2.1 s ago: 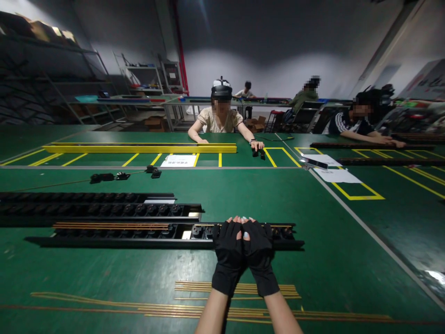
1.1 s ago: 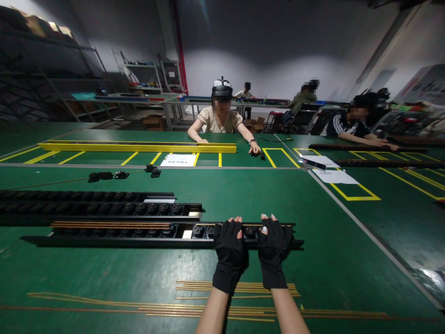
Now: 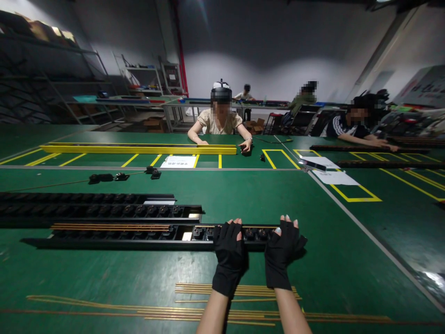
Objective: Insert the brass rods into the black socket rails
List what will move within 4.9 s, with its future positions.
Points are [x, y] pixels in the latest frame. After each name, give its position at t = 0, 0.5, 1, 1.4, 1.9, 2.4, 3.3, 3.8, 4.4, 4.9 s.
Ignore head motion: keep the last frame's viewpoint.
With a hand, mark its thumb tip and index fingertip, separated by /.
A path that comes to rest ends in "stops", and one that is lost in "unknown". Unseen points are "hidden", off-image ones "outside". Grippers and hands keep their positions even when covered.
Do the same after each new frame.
left hand: [236, 234]/[242, 221] [237, 235]/[241, 221] [241, 234]/[242, 223] [240, 234]/[242, 223] [241, 234]/[242, 223] [229, 233]/[232, 220] [206, 229]/[209, 217] [213, 228]/[216, 216] [235, 233]/[235, 220] [238, 233]/[240, 221]
right hand: [279, 232]/[280, 218] [263, 232]/[261, 220] [251, 233]/[248, 220] [246, 234]/[242, 222] stops

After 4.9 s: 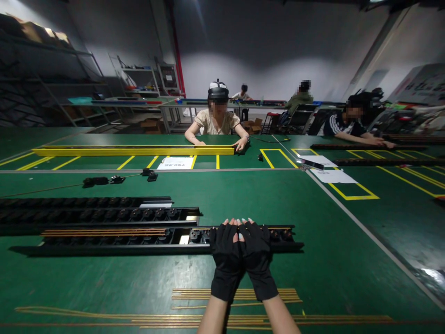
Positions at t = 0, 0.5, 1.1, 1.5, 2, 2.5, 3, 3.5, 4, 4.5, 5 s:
right hand: [242, 235]/[238, 224] [239, 236]/[237, 224] [250, 236]/[248, 222] [255, 233]/[255, 220] [260, 232]/[261, 217] [267, 231]/[270, 218] [273, 232]/[279, 218] [268, 231]/[268, 219] [260, 232]/[261, 218] [252, 234]/[248, 222] [249, 234]/[246, 221]

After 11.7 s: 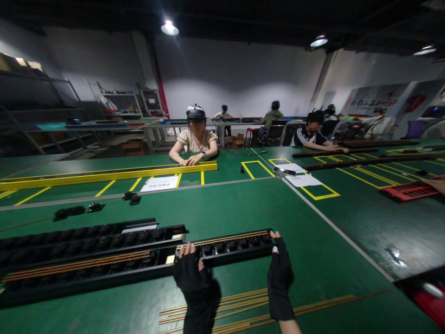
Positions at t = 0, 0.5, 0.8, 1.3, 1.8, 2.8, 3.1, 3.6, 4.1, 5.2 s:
left hand: [198, 260]/[193, 245] [218, 250]/[216, 235] [217, 249]/[216, 236] [215, 246]/[217, 233] [217, 245]/[217, 233] [214, 248]/[217, 234] [214, 246]/[217, 233] [213, 246]/[217, 234] [213, 246]/[217, 234] [218, 244]/[217, 235]

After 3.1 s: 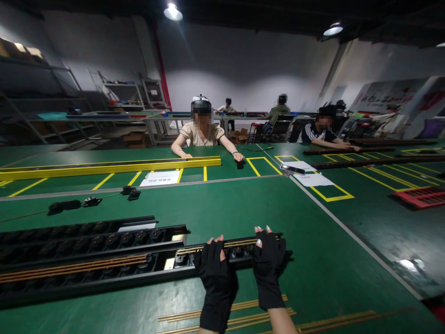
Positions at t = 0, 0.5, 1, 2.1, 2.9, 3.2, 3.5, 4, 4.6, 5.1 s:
left hand: [219, 253]/[223, 238] [218, 253]/[223, 238] [218, 252]/[223, 239] [223, 250]/[223, 240] [218, 251]/[214, 237] [206, 254]/[207, 238] [195, 253]/[198, 238] [190, 254]/[192, 238] [211, 251]/[212, 238] [223, 251]/[225, 237]
right hand: [261, 242]/[257, 231] [264, 242]/[262, 229] [251, 244]/[247, 232] [228, 250]/[223, 237] [232, 251]/[226, 236] [233, 251]/[225, 237] [232, 252]/[225, 237] [233, 251]/[226, 237] [233, 251]/[226, 238] [228, 252]/[225, 238]

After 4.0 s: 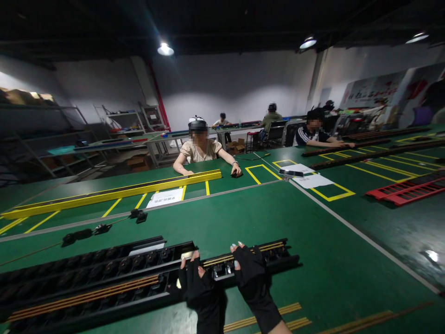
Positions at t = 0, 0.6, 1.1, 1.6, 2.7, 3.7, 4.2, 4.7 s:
left hand: [199, 269]/[200, 252] [219, 264]/[219, 251] [231, 263]/[231, 248] [232, 263]/[231, 248] [227, 265]/[231, 248] stops
right hand: [240, 261]/[232, 248] [240, 261]/[232, 249] [236, 262]/[232, 249] [241, 259]/[234, 246] [260, 251]/[256, 240] [270, 249]/[267, 236] [263, 251]/[257, 241] [256, 255]/[249, 243]

